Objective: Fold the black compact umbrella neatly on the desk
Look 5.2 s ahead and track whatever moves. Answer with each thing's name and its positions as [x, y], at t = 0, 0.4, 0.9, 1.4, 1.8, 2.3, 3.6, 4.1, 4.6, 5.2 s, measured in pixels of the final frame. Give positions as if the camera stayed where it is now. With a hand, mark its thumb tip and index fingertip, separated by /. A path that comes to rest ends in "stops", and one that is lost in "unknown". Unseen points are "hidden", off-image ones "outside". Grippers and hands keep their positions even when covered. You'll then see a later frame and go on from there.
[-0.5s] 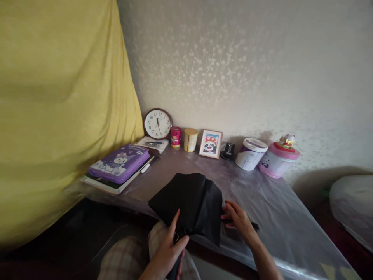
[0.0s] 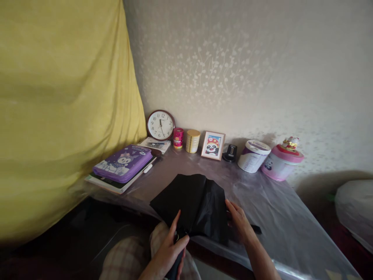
black compact umbrella: [191, 207] [191, 207] [192, 208] [188, 209] [186, 209] [185, 208] [185, 205] [183, 204] [185, 205] [189, 206]
left hand: [190, 232]/[178, 213] [190, 235]/[178, 213] [190, 241]/[183, 214] [191, 246]/[187, 217] [190, 245]/[180, 213] [191, 246]/[190, 219] [188, 232]/[178, 212] [184, 228]/[175, 210] [188, 230]/[175, 211] [192, 233]/[181, 213]
right hand: [226, 200]/[219, 201] [221, 198]/[218, 200] [225, 188]/[221, 185] [202, 182]/[206, 177] [196, 184]/[201, 175] [194, 201]/[188, 199] [214, 198]/[210, 194] [216, 199]/[211, 197] [212, 195]/[209, 194] [217, 196]/[215, 201]

